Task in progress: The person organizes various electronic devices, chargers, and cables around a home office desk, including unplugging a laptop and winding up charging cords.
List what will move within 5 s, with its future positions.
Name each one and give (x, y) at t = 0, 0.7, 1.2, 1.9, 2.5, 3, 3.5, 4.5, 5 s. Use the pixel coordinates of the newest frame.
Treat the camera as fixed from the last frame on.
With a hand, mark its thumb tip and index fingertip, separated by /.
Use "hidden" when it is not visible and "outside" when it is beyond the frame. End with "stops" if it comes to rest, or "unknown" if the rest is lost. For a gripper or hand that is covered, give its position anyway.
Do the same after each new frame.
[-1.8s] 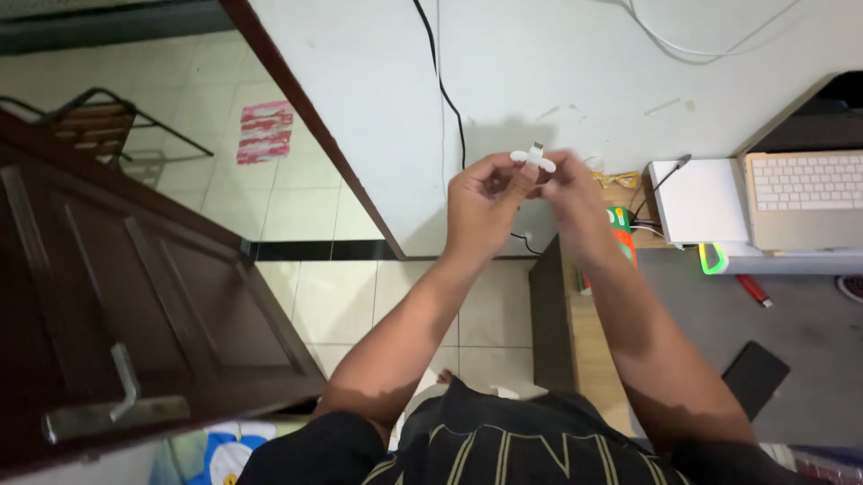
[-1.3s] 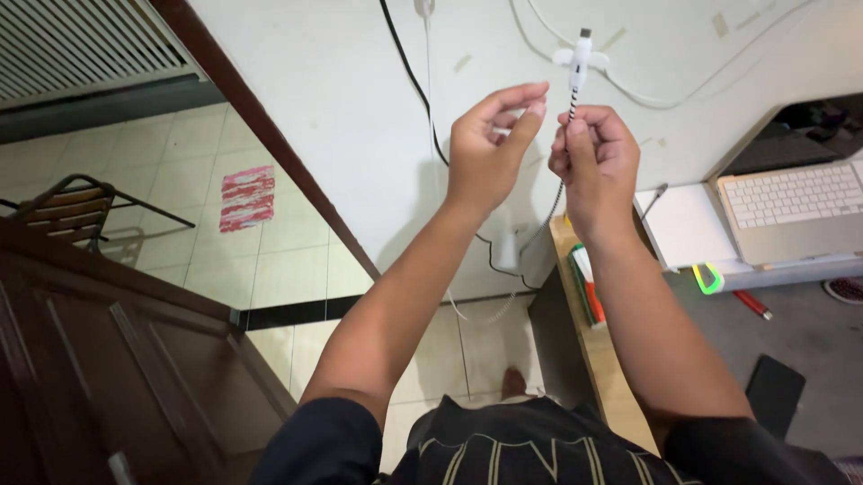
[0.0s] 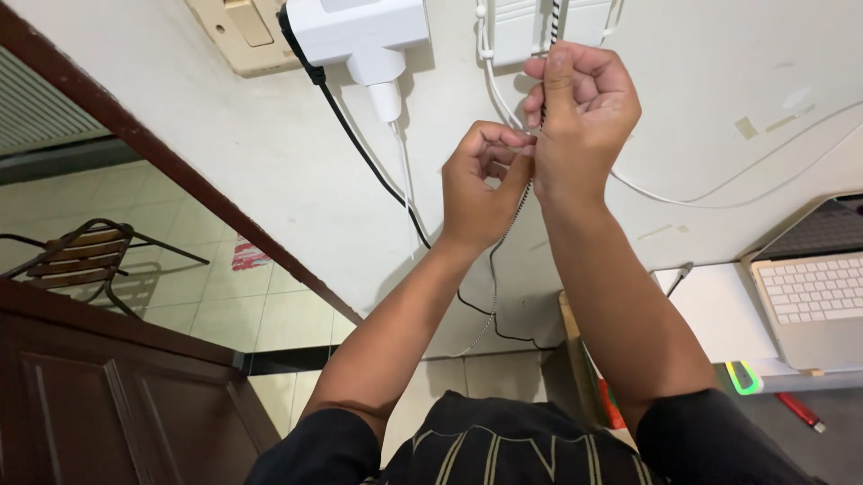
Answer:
black-and-white spiral-wrapped charging cable: (534, 168) (527, 134) (527, 155) (523, 144) (524, 147) (522, 147) (520, 135) stops
left hand: (530, 151)/(520, 145) (533, 173)/(533, 160) (532, 186)/(530, 177) (527, 185)/(521, 178) (528, 191)/(522, 182) (525, 192)/(519, 183) (528, 168)/(477, 111) (538, 145)/(485, 68) (535, 144)/(480, 73)
right hand: (559, 51)/(555, 56) (549, 71)/(543, 79) (544, 101)/(541, 102) (559, 66)/(604, 39) (557, 55)/(596, 50) (556, 55)/(598, 51) (556, 59)/(597, 56) (577, 53)/(619, 44) (565, 61)/(608, 53)

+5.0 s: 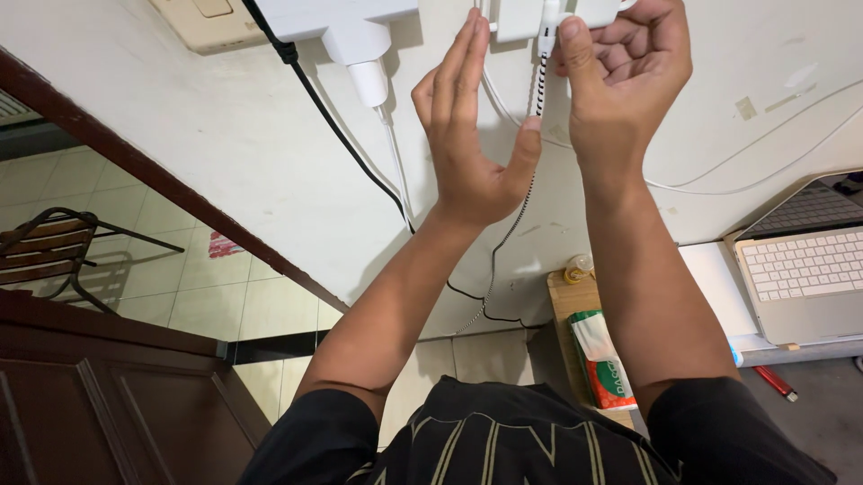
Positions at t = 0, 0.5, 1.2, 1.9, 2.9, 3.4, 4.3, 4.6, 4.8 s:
black-and-white spiral-wrapped charging cable: (539, 101) (539, 101) (537, 113) (540, 130) (524, 138) stops
plain white charging cable: (688, 190) (688, 190) (688, 190) (688, 190) (688, 190) (688, 190) (851, 176) (836, 175) (831, 182)
left hand: (538, 118)/(476, 35) (538, 126)/(481, 30) (534, 127)/(482, 35) (531, 134)/(475, 53) (527, 391)/(530, 382) (649, 443)/(650, 432) outside outside outside
right hand: (570, 21)/(618, 13) (577, 21)/outside (550, 59)/(550, 61) (564, 65)/(562, 60) (573, 430)/(581, 426) outside outside outside outside

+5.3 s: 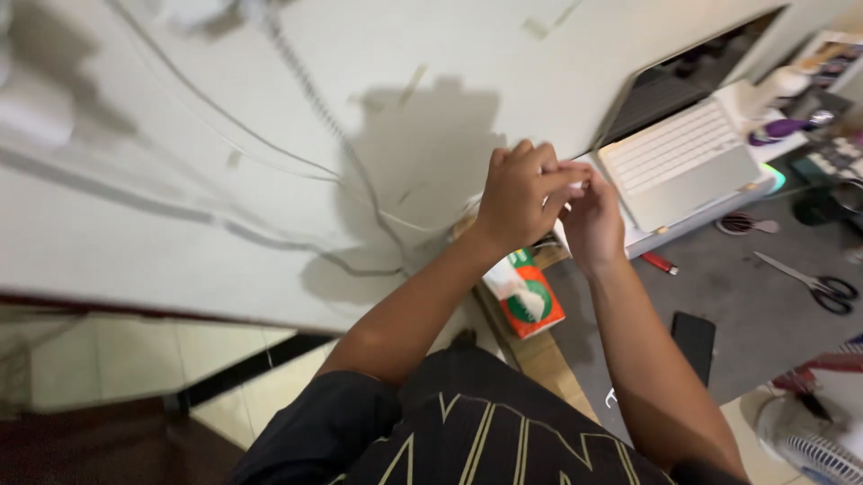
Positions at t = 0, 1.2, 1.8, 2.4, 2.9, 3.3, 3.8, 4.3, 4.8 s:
plain white charging cable: (405, 224) (428, 224) (422, 217) (398, 49) (350, 44) (348, 56) (356, 60) (386, 55) (398, 61)
left hand: (571, 185)/(580, 175) (334, 206)/(328, 196) (314, 214)/(306, 204) (257, 128)/(184, 73) (263, 108)/(162, 28) (264, 112)/(163, 41) (278, 124)/(166, 52) (277, 131)/(161, 61) (277, 177)/(224, 142)
right hand: (595, 170)/(562, 163) (489, 185)/(492, 182) (467, 172)/(467, 165) (332, 82)/(342, 61) (279, 71)/(276, 54) (283, 89)/(289, 76) (295, 95)/(301, 84) (324, 94)/(336, 73) (325, 97)/(340, 77)

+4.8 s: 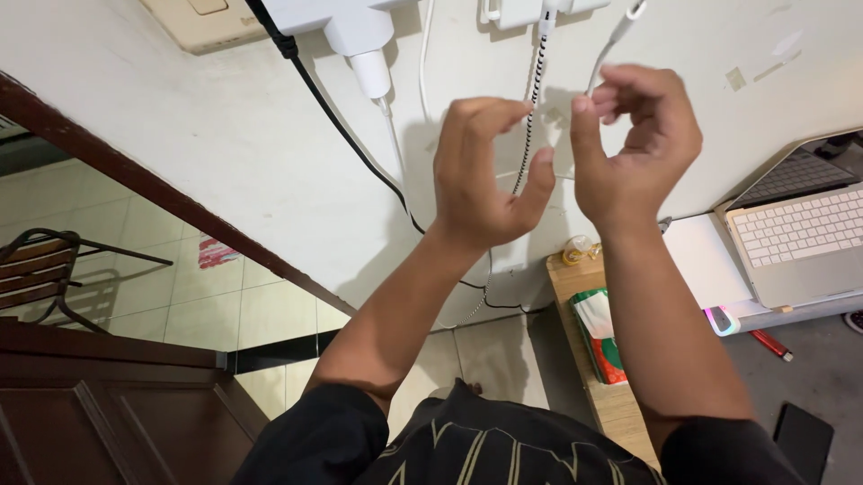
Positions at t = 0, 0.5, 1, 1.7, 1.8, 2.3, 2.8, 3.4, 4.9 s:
black-and-white spiral-wrapped charging cable: (530, 128) (530, 128) (530, 128) (530, 128) (530, 128) (507, 194) (496, 186) (484, 213) (533, 145)
plain white charging cable: (593, 78) (574, 200) (598, 167) (507, 176) (506, 179) (506, 181) (506, 178) (435, 147) (398, 179)
left hand: (545, 148)/(526, 106) (510, 214)/(490, 199) (515, 201)/(496, 182) (490, 207)/(496, 179) (494, 206)/(500, 185) (500, 205)/(506, 213) (497, 199)/(500, 203) (496, 199)/(501, 204) (530, 88)/(499, 56)
right hand: (589, 89)/(613, 73) (749, 128)/(777, 117) (609, 146)/(607, 134) (516, 172)/(519, 161) (516, 171)/(519, 159) (518, 159)/(516, 153) (522, 168)/(539, 141) (515, 97)/(514, 90) (617, 5)/outside

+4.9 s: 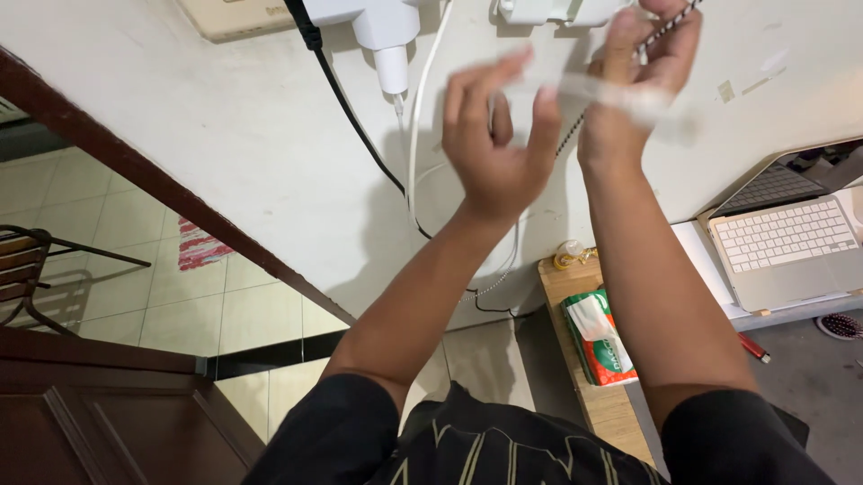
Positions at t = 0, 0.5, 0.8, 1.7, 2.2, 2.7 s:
black-and-white spiral-wrapped charging cable: (566, 139) (571, 153) (569, 163) (616, 283) (600, 290) (590, 276)
plain white charging cable: (414, 175) (437, 173) (431, 175) (467, 309) (438, 275) (424, 247)
left hand: (547, 91)/(519, 58) (536, 27)/outside (529, 36)/(470, 3) (537, 323)/(536, 322) (502, 276)/(506, 268) (487, 284)/(493, 278)
right hand: (626, 17)/(640, 11) (587, 3)/outside (610, 3)/outside (648, 251)/(633, 247) (649, 258)/(644, 254) (629, 249)/(626, 247)

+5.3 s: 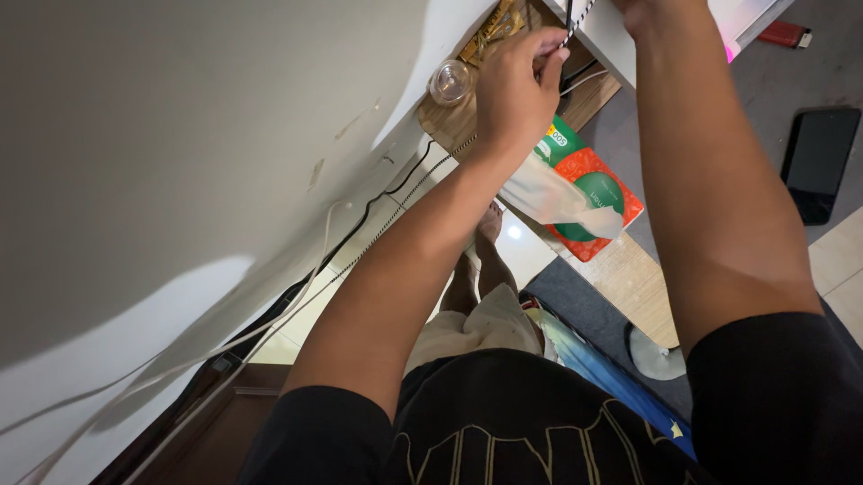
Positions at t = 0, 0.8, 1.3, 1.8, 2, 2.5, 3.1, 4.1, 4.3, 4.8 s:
black-and-white spiral-wrapped charging cable: (452, 154) (461, 155) (453, 136) (457, 122) (467, 123) (551, 125) stops
left hand: (564, 51)/(562, 37) (560, 58)/(560, 46) (553, 64)/(556, 50) (574, 35)/(572, 23) (575, 30)/(570, 16) (671, 277)/(677, 265) (859, 448)/outside outside outside outside
right hand: outside (698, 43)/(696, 56) unknown

